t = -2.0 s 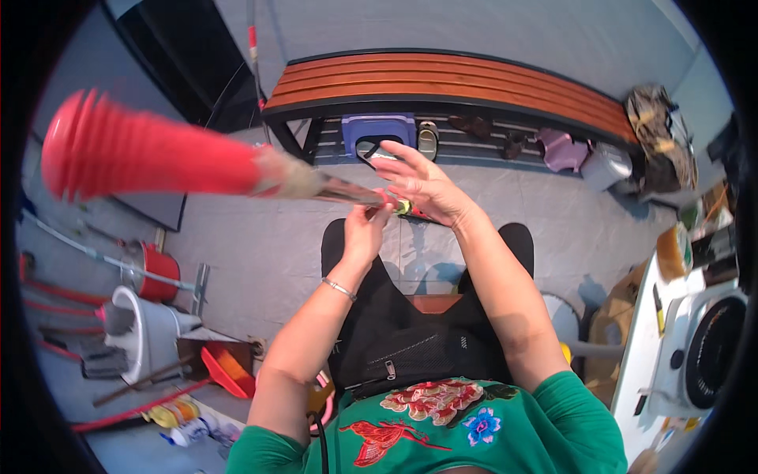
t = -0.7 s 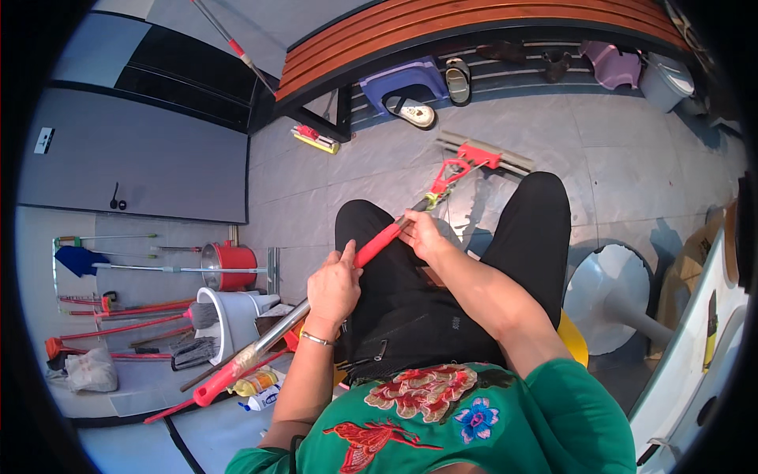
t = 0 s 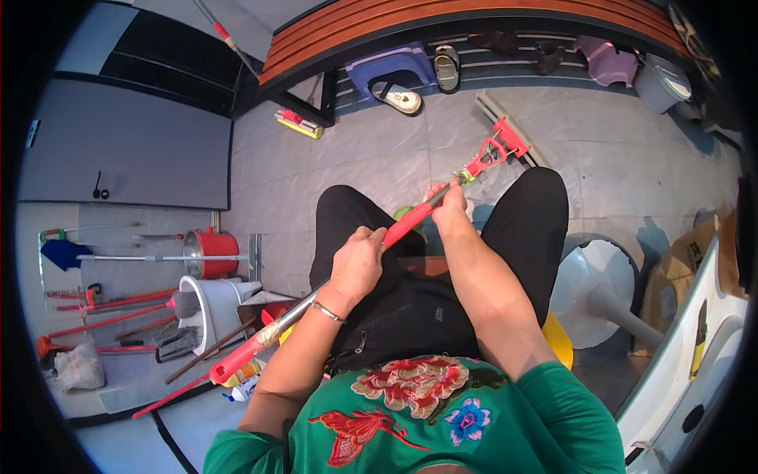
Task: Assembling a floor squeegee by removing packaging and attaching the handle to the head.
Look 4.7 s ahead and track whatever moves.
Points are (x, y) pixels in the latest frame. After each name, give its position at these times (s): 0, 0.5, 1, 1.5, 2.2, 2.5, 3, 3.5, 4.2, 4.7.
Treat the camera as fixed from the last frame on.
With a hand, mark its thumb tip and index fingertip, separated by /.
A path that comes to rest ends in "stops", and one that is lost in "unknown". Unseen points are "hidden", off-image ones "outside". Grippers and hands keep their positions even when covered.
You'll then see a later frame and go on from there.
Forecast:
red-handled sponge mop with grey head: (424, 210) (410, 223) (419, 220) (421, 220) (422, 219) (429, 219) (426, 217) (430, 216) (419, 221) (395, 224)
clear plastic wrap with yellow-green label: (464, 177) (454, 185) (457, 187) (461, 187) (454, 191) (459, 188) (452, 191) (453, 193) (453, 188) (455, 176)
left hand: (382, 246)/(384, 232) (357, 264)/(359, 251) (407, 234)/(396, 227) (409, 239)/(403, 236) (413, 235)/(411, 226) (415, 239)/(413, 228) (413, 237)/(409, 230) (414, 237)/(410, 230) (405, 248)/(403, 233) (372, 264)/(370, 239)
right hand: (455, 177)/(442, 183) (450, 185)/(440, 191) (447, 188)/(441, 190) (456, 192)/(462, 188) (453, 206)/(454, 204) (463, 188)/(467, 180) (453, 199)/(457, 195) (451, 189)/(447, 196) (438, 195)/(438, 195) (442, 179)/(441, 180)

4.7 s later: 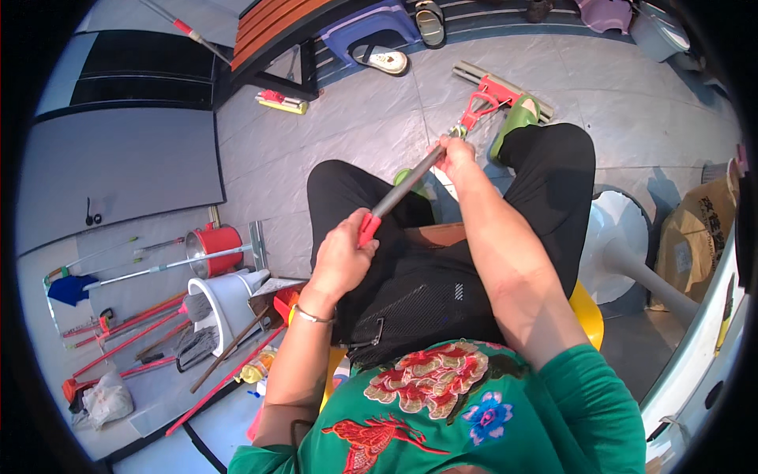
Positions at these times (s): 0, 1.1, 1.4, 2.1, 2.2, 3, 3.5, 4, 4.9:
red-handled sponge mop with grey head: (397, 193) (405, 195) (405, 195) (414, 188) (413, 189) (410, 194) (423, 181) (422, 183) (427, 189)
left hand: (377, 241)/(372, 213) (392, 233)/(384, 214) (392, 222)/(381, 214) (406, 216)/(392, 211) (406, 217)/(392, 210) (393, 195)/(380, 208) (407, 205)/(391, 213) (409, 209)/(407, 217) (417, 214)/(405, 217)
right hand: (442, 139)/(440, 139) (445, 139)/(444, 143) (444, 140)/(442, 145) (456, 134)/(463, 146) (454, 138)/(469, 144) (404, 191)/(405, 202) (405, 189)/(406, 203) (404, 198)/(403, 196) (460, 158)/(458, 159)

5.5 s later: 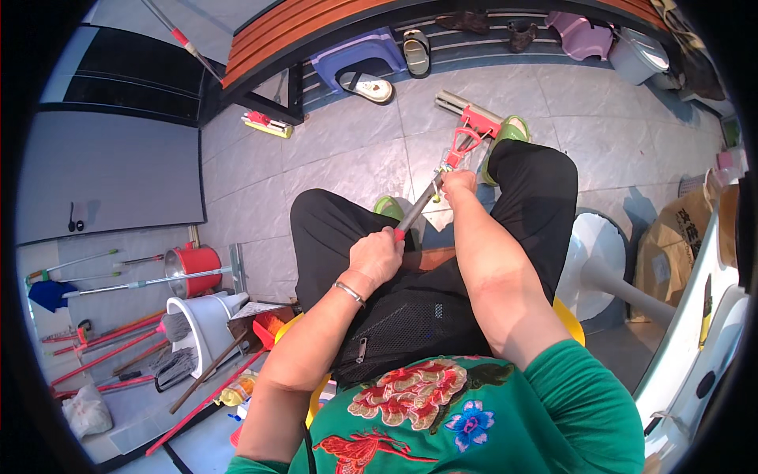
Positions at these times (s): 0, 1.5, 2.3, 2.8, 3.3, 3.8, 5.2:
red-handled sponge mop with grey head: (410, 218) (411, 219) (410, 222) (412, 221) (409, 224) (420, 204) (416, 215)
left hand: (401, 243)/(389, 243) (403, 246)/(390, 243) (405, 248)/(392, 245) (407, 247)/(393, 241) (400, 261)/(386, 248) (415, 228)/(410, 214) (419, 183)/(415, 172)
right hand: (445, 176)/(450, 178) (430, 180)/(429, 194) (447, 164)/(440, 170) (442, 173)/(434, 178) (452, 177)/(445, 179) (455, 190)/(453, 193) (470, 184)/(473, 185)

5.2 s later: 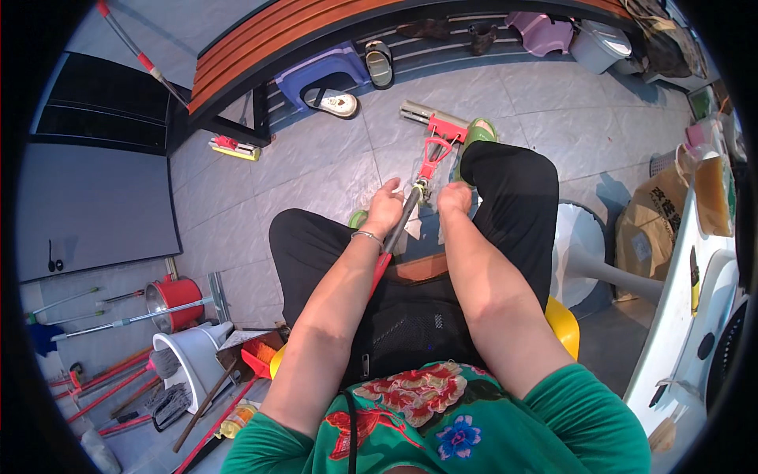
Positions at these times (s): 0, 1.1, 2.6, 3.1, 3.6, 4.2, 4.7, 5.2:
left hand: (401, 193)/(395, 182) (419, 208)/(411, 185) (389, 203)/(397, 206) (404, 215)/(403, 224) (406, 200)/(395, 185) (417, 214)/(420, 187) (420, 215)/(411, 203) (422, 215)/(418, 190)
right hand: (450, 190)/(454, 191) (429, 191)/(433, 191) (443, 183)/(438, 182) (425, 201)/(422, 195) (423, 198)/(420, 198) (441, 193)/(436, 194) (452, 192)/(449, 194) (433, 188)/(434, 187)

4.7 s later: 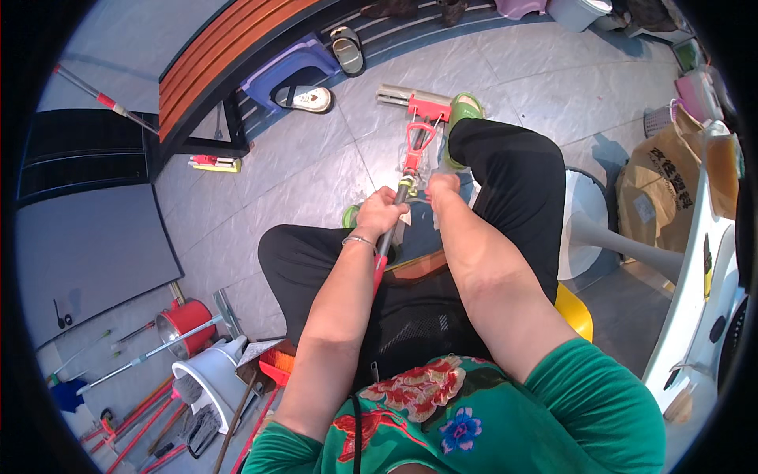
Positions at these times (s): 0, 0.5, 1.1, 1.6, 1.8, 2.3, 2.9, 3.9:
clear plastic wrap with yellow-green label: (418, 194) (412, 180) (413, 179) (412, 179) (410, 179) (401, 181) (412, 186) (417, 204)
left hand: (406, 209)/(394, 197) (408, 209)/(399, 183) (408, 207)/(393, 185) (413, 205)/(393, 181) (413, 205)/(393, 182) (389, 174)/(388, 167) (367, 197)/(376, 210) (409, 200)/(409, 196)
right hand: (435, 177)/(433, 180) (415, 178)/(416, 176) (419, 158)/(422, 160) (410, 156)/(399, 145) (404, 141)/(395, 130) (373, 160)/(360, 146) (413, 181)/(410, 180) (425, 182)/(421, 182)

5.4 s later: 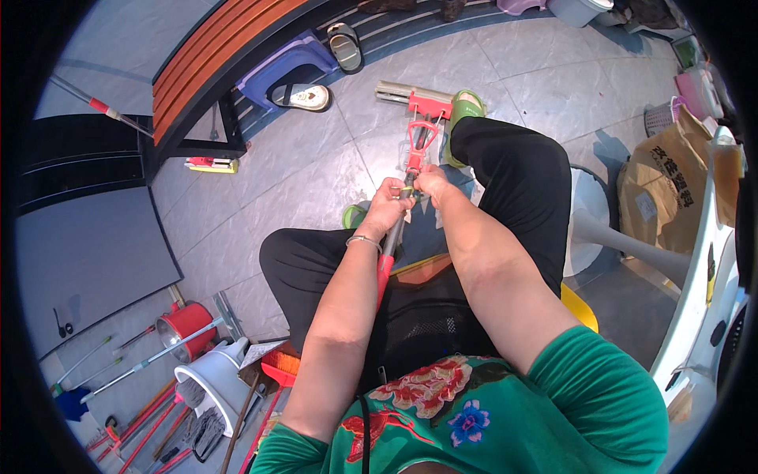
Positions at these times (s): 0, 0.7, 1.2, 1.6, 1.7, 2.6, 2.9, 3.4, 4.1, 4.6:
red-handled sponge mop with grey head: (394, 229) (396, 231) (395, 231) (395, 229) (396, 227) (396, 222) (399, 219) (406, 213) (400, 217) (399, 218)
clear plastic wrap with yellow-green label: (416, 191) (422, 192) (422, 194) (424, 205) (428, 205) (431, 174) (430, 172) (432, 171) (427, 184) (417, 184)
left hand: (413, 202)/(406, 187) (413, 200)/(409, 190) (412, 201)/(410, 180) (416, 199)/(409, 174) (416, 199)/(409, 174) (396, 189)/(386, 205) (402, 181)/(391, 169) (421, 182)/(423, 164) (418, 187)/(417, 164) (419, 188)/(414, 164)
right hand: (416, 181)/(417, 173) (423, 179)/(422, 180) (428, 175)/(429, 176) (430, 176)/(433, 178) (429, 182)/(434, 181) (451, 160)/(454, 154) (448, 172)/(448, 172) (438, 153)/(439, 152) (434, 179)/(439, 179) (424, 177)/(426, 179)

